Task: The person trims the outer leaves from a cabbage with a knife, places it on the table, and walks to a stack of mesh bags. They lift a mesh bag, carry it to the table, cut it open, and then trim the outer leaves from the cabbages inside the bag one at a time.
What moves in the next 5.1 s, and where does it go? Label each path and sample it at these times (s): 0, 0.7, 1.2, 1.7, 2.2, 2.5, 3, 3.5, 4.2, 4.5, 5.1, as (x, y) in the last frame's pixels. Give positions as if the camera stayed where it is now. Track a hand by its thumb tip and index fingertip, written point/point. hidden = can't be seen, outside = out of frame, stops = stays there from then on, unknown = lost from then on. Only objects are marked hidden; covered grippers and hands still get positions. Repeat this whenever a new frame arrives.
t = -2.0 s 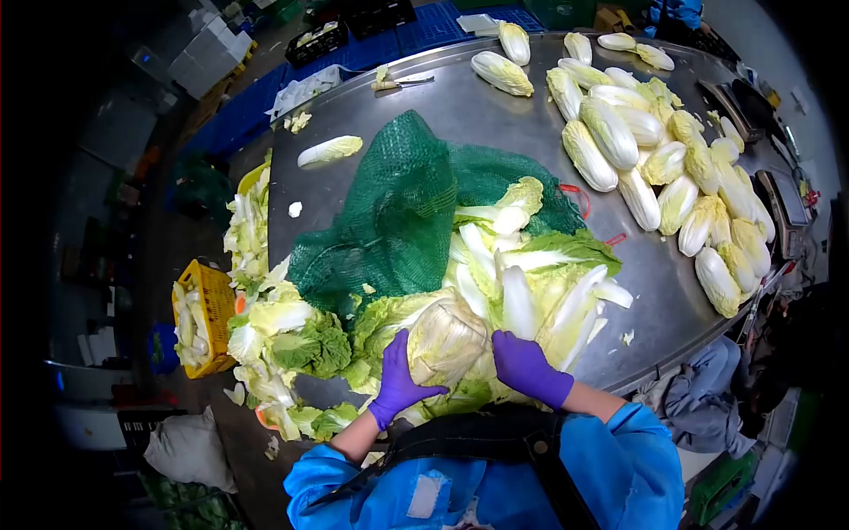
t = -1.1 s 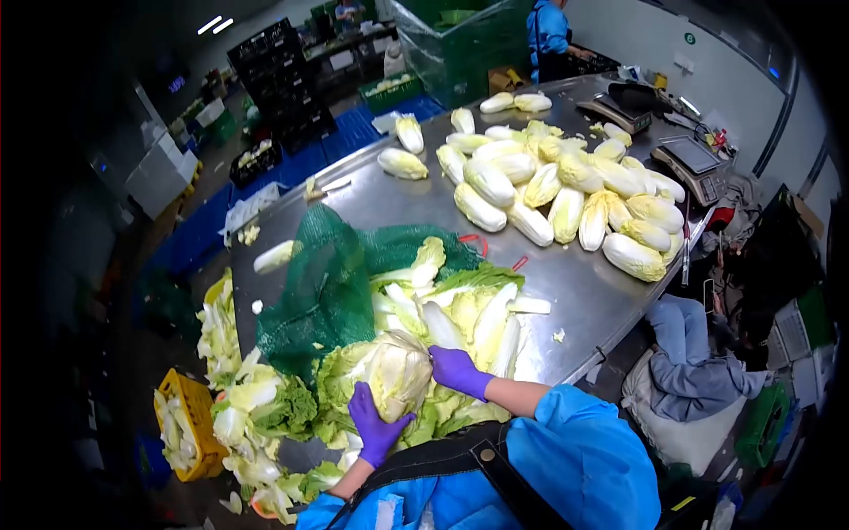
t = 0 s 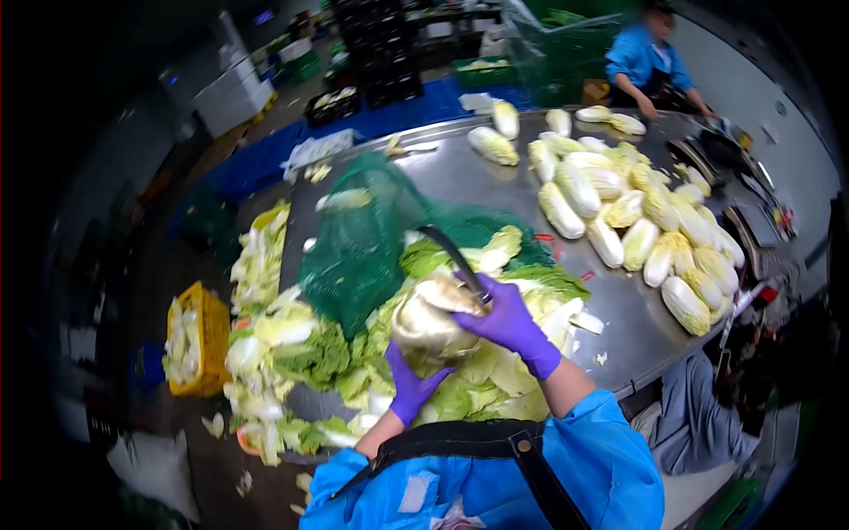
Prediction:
napa cabbage: (435, 322) (425, 344) (432, 319) (439, 328) (451, 306) (446, 306) (434, 320) (345, 296) (345, 312) (386, 347) (379, 345)
curved knife with wooden handle: (458, 261) (476, 286) (486, 299) (449, 267) (465, 274) (459, 283) (444, 295) (508, 271) (449, 278) (427, 296) (390, 330)
left hand: (451, 372)/(396, 338) (397, 339)/(389, 321) (413, 304)/(400, 289) (422, 320)/(410, 301) (420, 323)/(408, 305) (454, 319)/(433, 281) (439, 338)/(410, 289) (325, 315)/(295, 282) (286, 323)/(300, 292) (333, 331)/(366, 290) (336, 309)/(363, 287)
right hand: (458, 318)/(461, 278) (519, 290)/(541, 264) (477, 342)/(484, 320) (442, 308)/(456, 274) (466, 309)/(470, 273) (459, 317)/(465, 280) (446, 335)/(450, 304) (505, 310)/(506, 281) (443, 331)/(444, 293) (418, 344)/(420, 315) (408, 367)/(402, 307)

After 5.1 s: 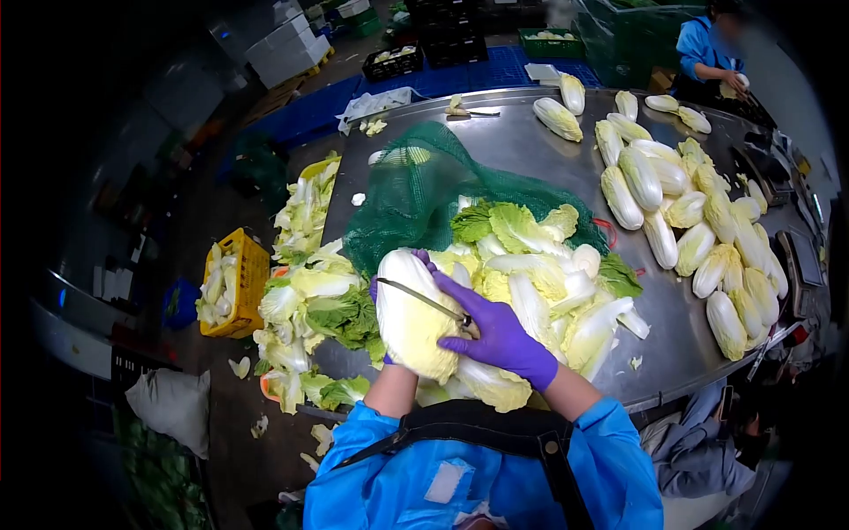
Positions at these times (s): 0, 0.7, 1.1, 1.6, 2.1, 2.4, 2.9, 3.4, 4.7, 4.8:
napa cabbage: (417, 315) (478, 265) (668, 226) (751, 239) (751, 239) (751, 239) (751, 239) hidden hidden hidden
curved knife with wooden handle: (431, 302) (550, 239) (694, 266) (669, 214) (636, 306) (625, 293) (606, 271) (585, 249) hidden hidden
empty green mesh bag: (418, 189) (418, 189) (418, 189) (418, 189) (418, 189) (418, 189) (473, 186) (462, 178) (305, 238) (298, 247)
pile of loose cabbage leaves: (531, 298) (531, 298) (531, 298) (531, 298) (531, 319) (513, 311) (434, 299) (415, 301) (278, 323) (283, 325)
left hand: (376, 271)/(408, 250) (424, 239)/(445, 238) (530, 239)/(561, 246) (586, 372)/(598, 335) (552, 418)/(571, 383) (497, 409)/(514, 387) (353, 329)/(352, 317) (521, 397)/(545, 374) (304, 360)/(286, 347) (291, 351)/(298, 343)
right hand: (444, 344)/(447, 278) (529, 292)/(540, 253) (693, 253)/(682, 246) (655, 231)/(655, 228) (617, 319)/(637, 313) (581, 314)/(592, 310) (500, 359)/(502, 354) (576, 261)/(579, 254) (304, 318)/(302, 291) (294, 323)/(295, 298)

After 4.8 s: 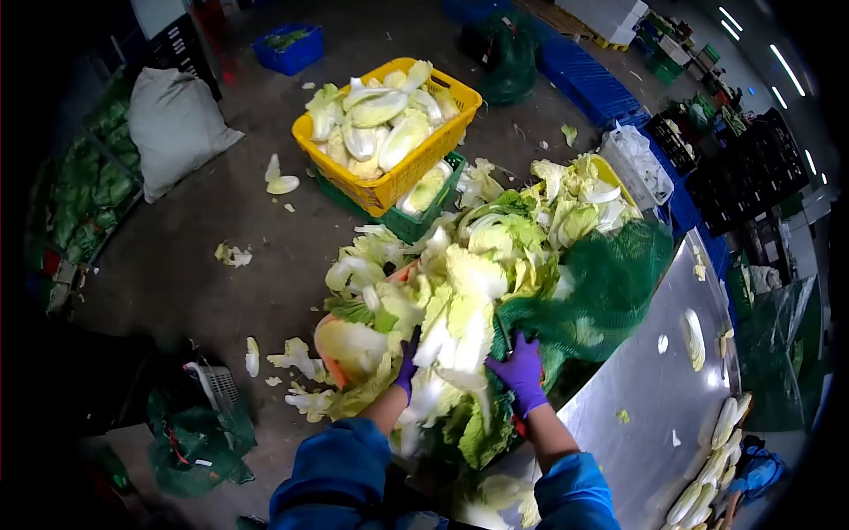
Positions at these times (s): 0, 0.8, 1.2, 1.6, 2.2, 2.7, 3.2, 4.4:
curved knife with wooden handle: hidden (539, 337) (547, 362) (564, 414) outside (177, 516) (209, 343) hidden
empty green mesh bag: (590, 298) (579, 311) (620, 385) (735, 240) (415, 451) (204, 448) (189, 443) (189, 443)
pile of loose cabbage leaves: (451, 318) (457, 314) (439, 361) (439, 361) (439, 361) (439, 361) (439, 361) hidden
left hand: (414, 339)/(425, 331) (420, 364)/(408, 333) (607, 467)/(620, 441) unknown
right hand: (487, 362)/(517, 331) (524, 360)/(530, 357) (639, 481)/(642, 466) (605, 359)/(600, 352) outside outside/(187, 525) (214, 371)/(219, 367) (195, 189)/(199, 192)

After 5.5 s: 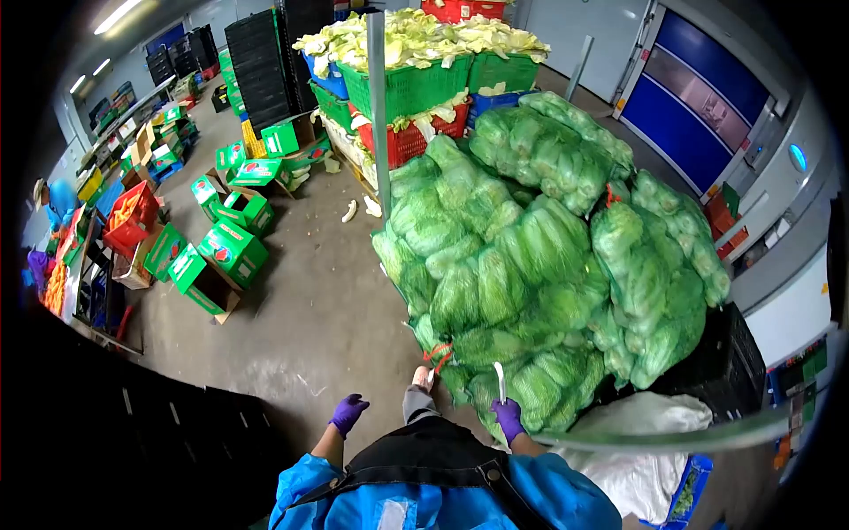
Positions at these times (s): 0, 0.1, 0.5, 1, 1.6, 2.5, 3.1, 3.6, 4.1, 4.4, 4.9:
curved knife with wooden handle: (501, 386) (503, 352) (511, 247) (520, 264) (520, 262) (516, 265) (519, 259) (521, 259) (516, 263) (517, 251) (523, 246)
green mesh bag full of cabbages: (447, 205) (447, 205) (447, 205) (447, 205) (447, 205) (447, 205) (447, 205) (455, 212) (457, 200) (461, 194) (463, 185)
left hand: (368, 404)/(362, 397) (366, 392)/(355, 385) (365, 316)/(356, 315) (425, 177)/(419, 175) (466, 154)/(461, 144) (477, 126)/(477, 134) (449, 142)/(445, 141) (408, 168)/(400, 178) (412, 154)/(409, 165) (418, 157)/(411, 162) (420, 182)/(420, 183)
right hand: (492, 401)/(492, 403) (492, 367)/(493, 368) (499, 257)/(499, 256) (508, 269)/(506, 273) (510, 265)/(509, 268) (507, 266)/(507, 270) (510, 268)/(511, 268) (510, 265)/(511, 265) (506, 270)/(507, 271) (510, 258)/(511, 265) (515, 258)/(515, 263)

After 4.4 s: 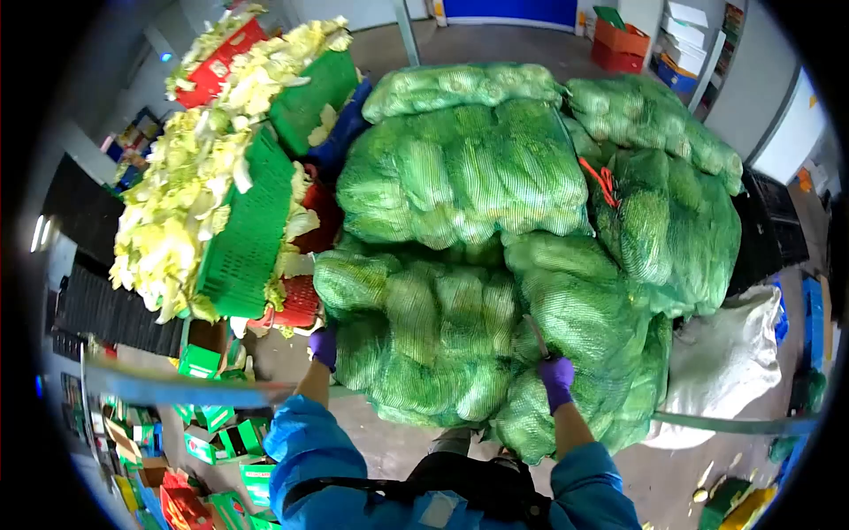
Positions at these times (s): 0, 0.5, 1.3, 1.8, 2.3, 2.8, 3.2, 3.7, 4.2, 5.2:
curved knife with wooden handle: (540, 339) (550, 340) (490, 373) (475, 337) (477, 385) (376, 459) outside outside hidden hidden
green mesh bag full of cabbages: (422, 325) (450, 407) (423, 453) (438, 427) (447, 432) (421, 525) outside outside hidden hidden
left hand: (332, 322)/(333, 334) (413, 463)/(411, 457) outside (416, 520)/(417, 519) (428, 522)/(427, 519) outside outside outside unknown
right hand: (543, 358)/(546, 358) (552, 363)/(553, 362) (493, 397)/(490, 383) (475, 364)/(478, 345) (471, 390)/(467, 368) (391, 474)/(400, 476) outside/(383, 529) outside unknown

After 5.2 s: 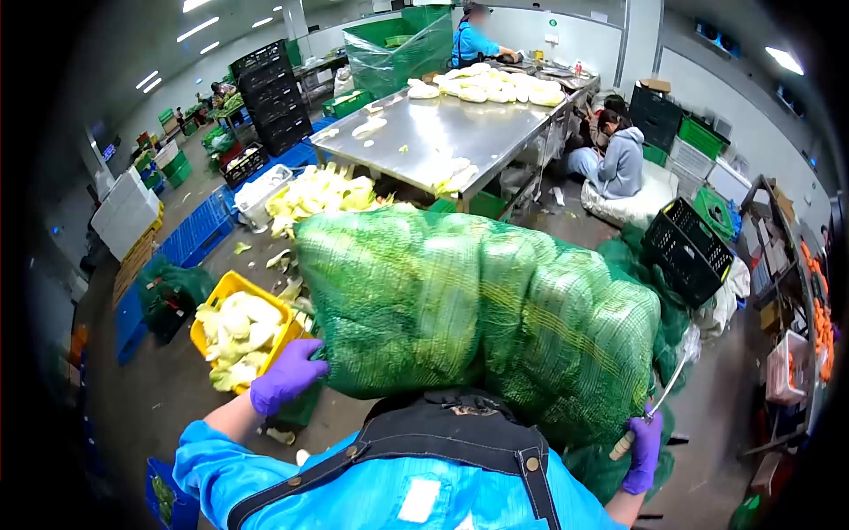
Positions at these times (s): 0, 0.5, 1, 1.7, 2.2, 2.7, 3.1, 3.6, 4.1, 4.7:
curved knife with wooden handle: (655, 405) (661, 295) (513, 50) (470, 78) (515, 104) (511, 99) (490, 95) (495, 98) (556, 94) (560, 109)
green mesh bag full of cabbages: (478, 318) (498, 184) (484, 159) (454, 157) (454, 141) (450, 142) (433, 131) stops
left hand: (321, 372)/(330, 363) (384, 192)/(386, 190) (399, 161)/(393, 168) (402, 146)/(397, 148) (413, 130)/(404, 134) (433, 170)/(419, 174) (418, 151)/(408, 155) (411, 142)/(403, 148) (520, 123)/(517, 122) (512, 98)/(494, 101)
right hand: (629, 422)/(643, 406) (654, 301)/(644, 312) (515, 43)/(515, 52) (467, 79)/(468, 83) (511, 106)/(507, 99) (505, 106)/(508, 97) (485, 100)/(489, 90) (494, 103)/(492, 93) (564, 95)/(551, 94) (556, 106)/(564, 108)

